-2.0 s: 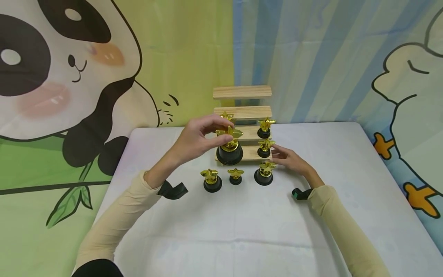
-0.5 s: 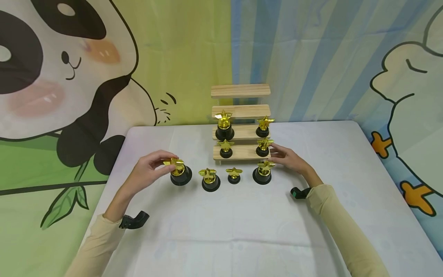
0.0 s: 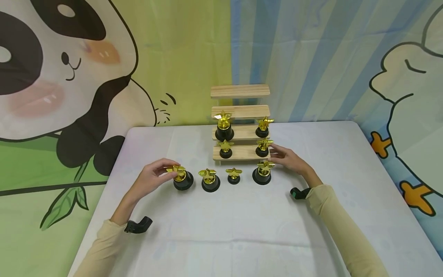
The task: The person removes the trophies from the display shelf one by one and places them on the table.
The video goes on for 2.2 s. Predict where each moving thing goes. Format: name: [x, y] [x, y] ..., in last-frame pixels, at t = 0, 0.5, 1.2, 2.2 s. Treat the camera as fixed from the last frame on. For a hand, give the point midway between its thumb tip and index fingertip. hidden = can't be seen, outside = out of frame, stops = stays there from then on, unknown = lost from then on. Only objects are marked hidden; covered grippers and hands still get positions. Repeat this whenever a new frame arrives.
left hand: [175, 172] [176, 174] [177, 175] [182, 96]

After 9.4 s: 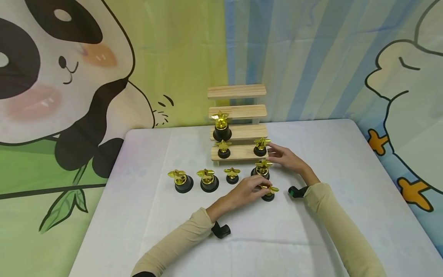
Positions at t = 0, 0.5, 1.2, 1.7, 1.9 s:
left hand: [270, 191] [270, 191] [264, 178] [217, 100] [217, 106]

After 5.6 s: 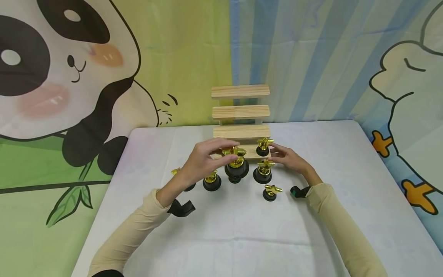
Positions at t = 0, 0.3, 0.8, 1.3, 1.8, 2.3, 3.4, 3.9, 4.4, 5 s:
large gold star trophy: hidden [234, 181] [236, 195] [237, 200] stops
small gold star trophy: [263, 147] [263, 147] [263, 147] [263, 147] [263, 147] [263, 147] [264, 146] [263, 141] [252, 135] [224, 131]

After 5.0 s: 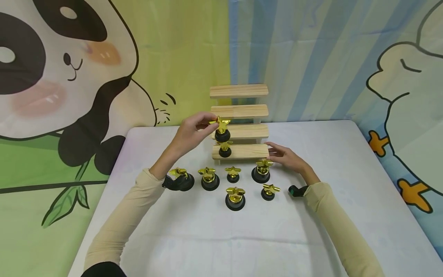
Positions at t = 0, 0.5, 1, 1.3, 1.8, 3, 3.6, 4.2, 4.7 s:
small gold star trophy: [222, 130] [207, 149] [201, 178] [205, 193] [208, 200] [209, 203] stops
left hand: [216, 124] [199, 145] [193, 178] [198, 191] [201, 199] [202, 202] [189, 170] [203, 123] [222, 139]

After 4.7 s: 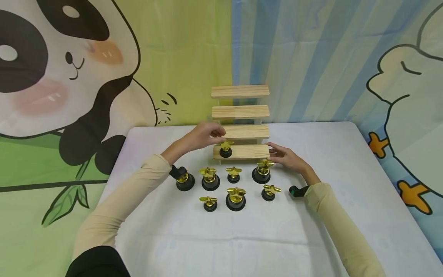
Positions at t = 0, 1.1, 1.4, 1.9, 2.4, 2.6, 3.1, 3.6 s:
small gold star trophy: [226, 148] [226, 148] [224, 141] [216, 131] [204, 138] [194, 142] [178, 153] [174, 172]
left hand: [223, 139] [223, 143] [219, 136] [210, 124] [195, 130] [185, 135] [167, 148] [162, 168]

